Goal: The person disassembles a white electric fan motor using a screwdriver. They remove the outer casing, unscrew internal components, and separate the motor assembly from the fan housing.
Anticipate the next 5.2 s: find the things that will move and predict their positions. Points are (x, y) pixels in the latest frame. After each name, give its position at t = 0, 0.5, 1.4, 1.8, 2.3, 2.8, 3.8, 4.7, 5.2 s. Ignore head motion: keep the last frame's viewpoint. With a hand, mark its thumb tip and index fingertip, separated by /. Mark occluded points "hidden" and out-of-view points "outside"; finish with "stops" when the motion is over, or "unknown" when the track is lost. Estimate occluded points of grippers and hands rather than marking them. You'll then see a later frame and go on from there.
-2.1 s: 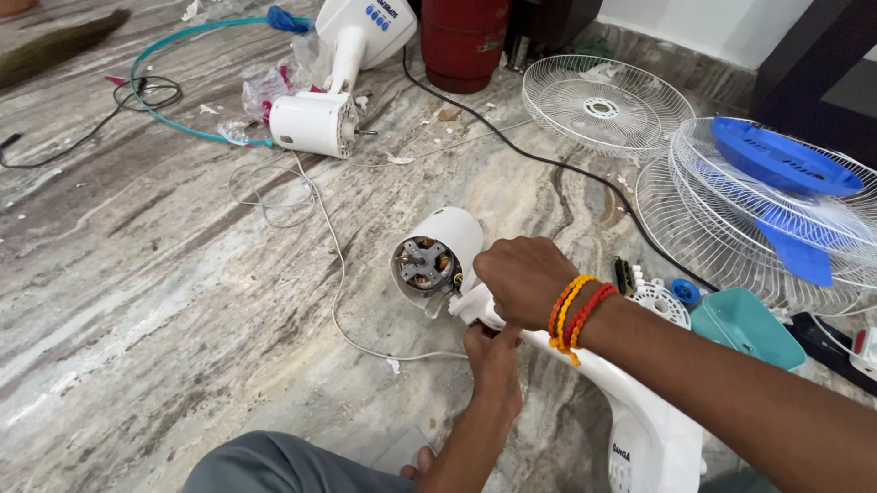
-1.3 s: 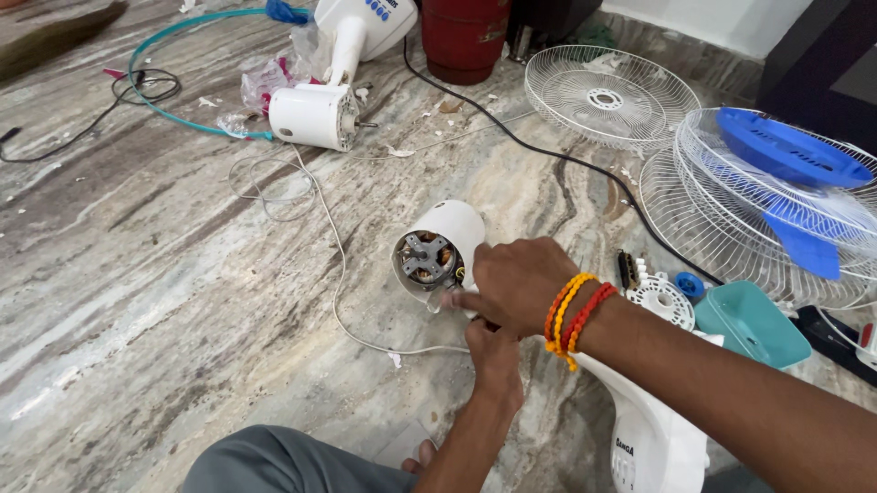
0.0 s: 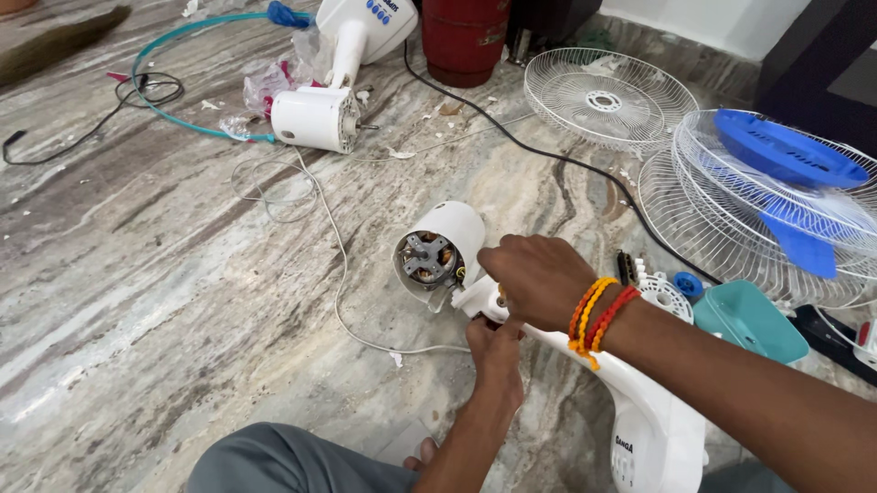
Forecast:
right hand: (506, 301)/(507, 277) (503, 295)/(498, 283) (490, 301)/(513, 284) (485, 300)/(513, 284) (493, 305)/(503, 275) (505, 298)/(490, 271) (488, 293)/(513, 278) (494, 290)/(525, 283) (505, 292)/(500, 270)

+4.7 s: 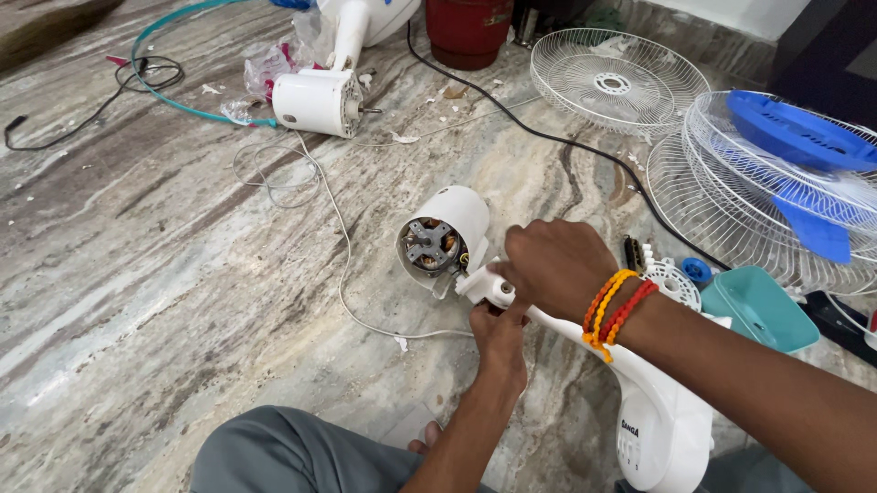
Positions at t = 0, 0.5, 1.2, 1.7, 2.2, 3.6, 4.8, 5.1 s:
right hand: (500, 274)/(532, 267) (512, 276)/(507, 253) (493, 263)/(529, 251) (505, 278)/(534, 272) (489, 283)/(524, 260) (514, 275)/(532, 271) (516, 288)/(531, 272) (518, 281)/(533, 273)

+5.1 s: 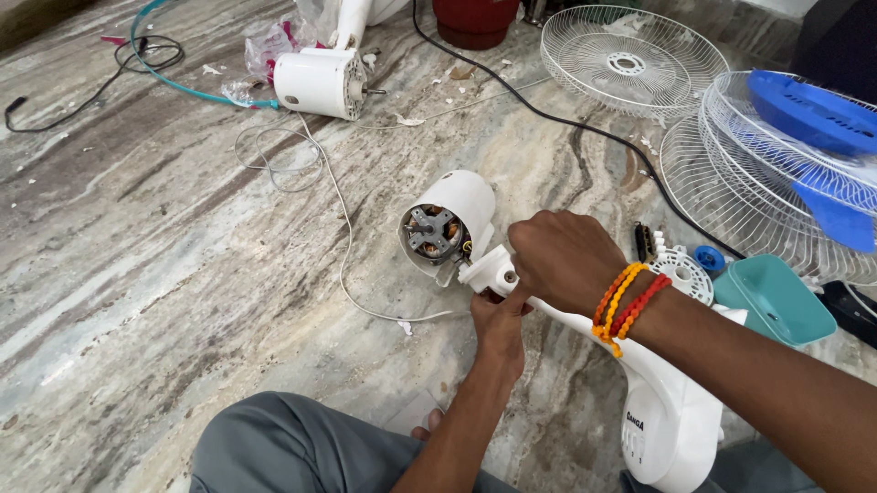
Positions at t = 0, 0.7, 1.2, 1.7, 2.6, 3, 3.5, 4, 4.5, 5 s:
right hand: (525, 267)/(541, 259) (508, 258)/(543, 260) (509, 266)/(537, 260) (524, 278)/(536, 261) (513, 280)/(537, 267) (513, 270)/(537, 263) (512, 302)/(514, 270) (520, 296)/(522, 266) (522, 273)/(525, 261) (520, 290)/(520, 263)

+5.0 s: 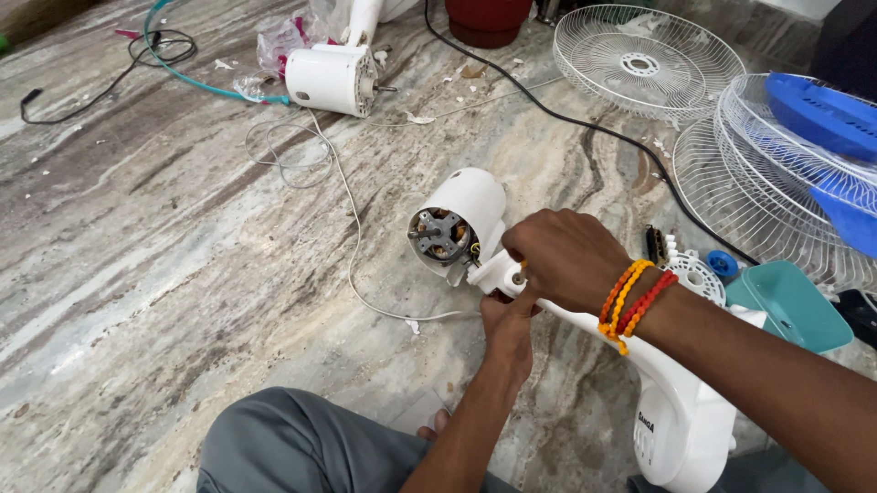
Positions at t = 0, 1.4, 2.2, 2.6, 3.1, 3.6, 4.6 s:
white plastic fan stand: (662, 366) (662, 361) (660, 348) (660, 350) (670, 331) (673, 332) (670, 343)
yellow-handled screwdriver: (523, 266) (534, 266) (546, 234) (537, 246) (512, 258) (516, 257) (508, 265)
right hand: (529, 291)/(530, 263) (543, 274)/(540, 264) (564, 234)/(544, 239) (526, 267)/(539, 256) (527, 280)/(538, 271) (525, 283)/(541, 273) (522, 284)/(521, 270)

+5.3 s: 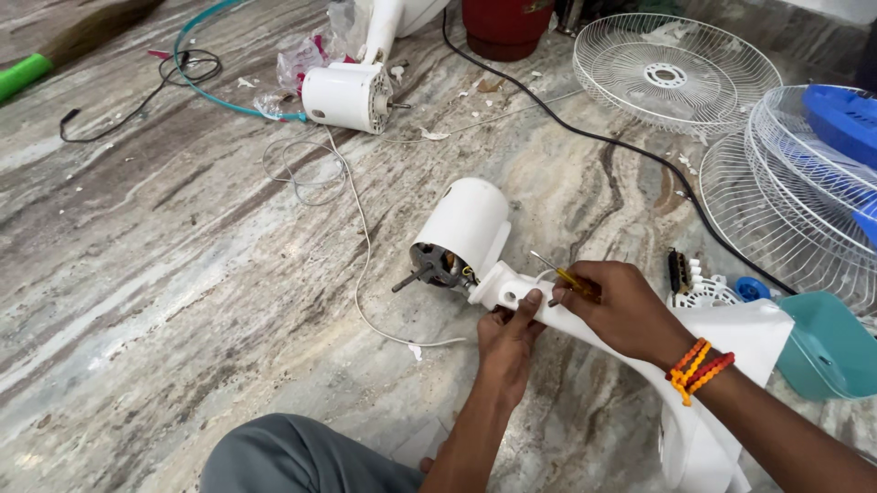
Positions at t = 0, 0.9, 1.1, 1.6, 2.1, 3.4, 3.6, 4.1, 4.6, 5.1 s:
white plastic fan stand: (692, 340) (719, 345) (719, 345) (719, 345) (719, 345) (679, 340) (678, 336) (677, 345) (632, 360) (642, 377)
yellow-handled screwdriver: (570, 279) (591, 290) (597, 293) (638, 299) (666, 310) (824, 333) (817, 331) (856, 307) (806, 252) (609, 309)
metal pivot bolt: hidden (566, 314) (567, 312) (602, 326) (633, 325) hidden hidden hidden hidden hidden
left hand: (533, 293)/(535, 290) (487, 322)/(506, 318) (504, 332)/(504, 314) (571, 328)/(568, 314) (621, 325)/(620, 313) (787, 331)/(771, 287) (782, 330)/(768, 285) (790, 345)/(763, 293) (713, 413)/(702, 338) (473, 336)/(470, 332)
right hand: (556, 294)/(568, 299) (575, 312)/(568, 312) (582, 318)/(576, 313) (620, 323)/(614, 328) (648, 336)/(650, 343) (816, 343)/(808, 350) (809, 340)/(799, 349) (837, 315)/(826, 316) (772, 269)/(761, 274) (603, 324)/(604, 314)

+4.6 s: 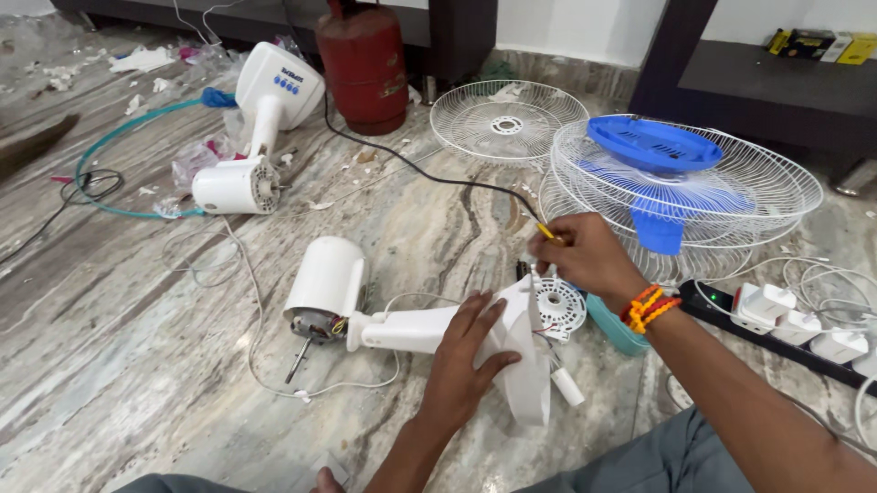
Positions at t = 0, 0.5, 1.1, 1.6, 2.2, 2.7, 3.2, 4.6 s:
white fan motor with exposed shaft: (326, 288) (326, 288) (320, 286) (325, 291) (312, 297) (312, 296) (281, 288) (273, 312)
white plastic fan stand: (459, 333) (469, 345) (485, 327) (492, 343) (501, 346) (504, 314) (487, 309) (476, 313)
yellow-handled screwdriver: (548, 231) (439, 299) (395, 314) (391, 326) (404, 311) (411, 307) (399, 315) (403, 329)
left hand: (517, 358)/(500, 305) (362, 352)/(362, 351) (360, 325)/(365, 323) (363, 321)/(369, 320) (349, 323)/(358, 320) (347, 322)/(356, 319) (316, 312)/(316, 309) (321, 331)/(314, 330)
right hand: (531, 247)/(532, 253) (435, 311)/(439, 304) (397, 357)/(408, 318) (397, 364)/(399, 323) (408, 353)/(410, 312) (420, 342)/(418, 306) (419, 351)/(408, 328) (400, 331)/(403, 324)

